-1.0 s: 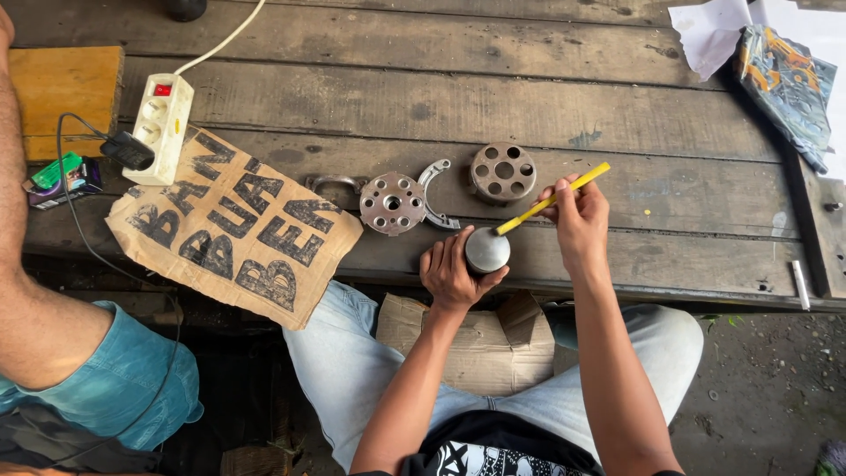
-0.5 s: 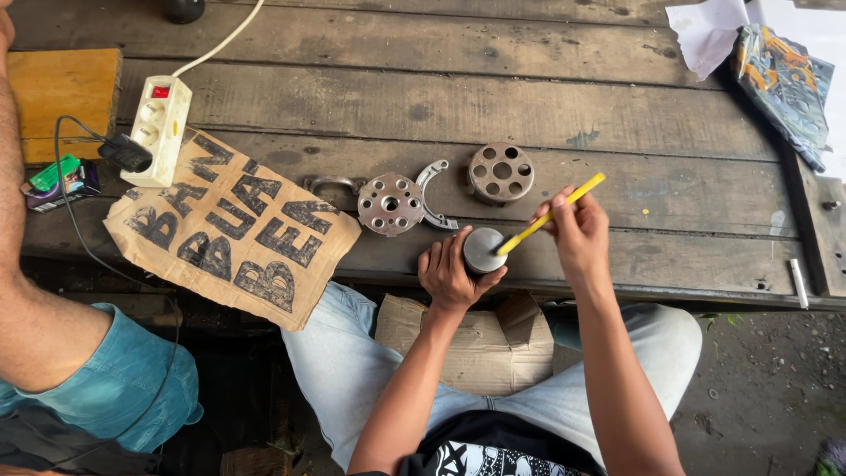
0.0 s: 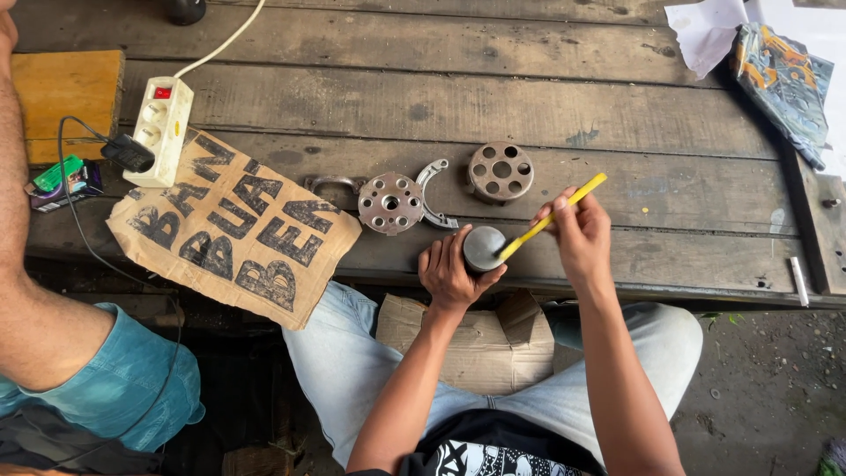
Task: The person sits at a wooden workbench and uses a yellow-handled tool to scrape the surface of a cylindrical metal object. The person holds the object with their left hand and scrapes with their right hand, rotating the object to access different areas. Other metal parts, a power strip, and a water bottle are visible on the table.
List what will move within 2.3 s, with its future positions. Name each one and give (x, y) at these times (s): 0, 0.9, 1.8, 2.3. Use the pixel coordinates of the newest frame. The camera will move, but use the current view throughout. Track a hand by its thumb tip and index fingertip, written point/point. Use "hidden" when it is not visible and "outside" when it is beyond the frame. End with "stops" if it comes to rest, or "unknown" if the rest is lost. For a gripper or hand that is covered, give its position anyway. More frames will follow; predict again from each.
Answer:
yellow-handled tool: (551, 216) (555, 215) (549, 206) (533, 210)
right hand: (560, 200)/(557, 198) (564, 198)/(561, 198) (562, 189)/(559, 187) (542, 193)/(543, 187)

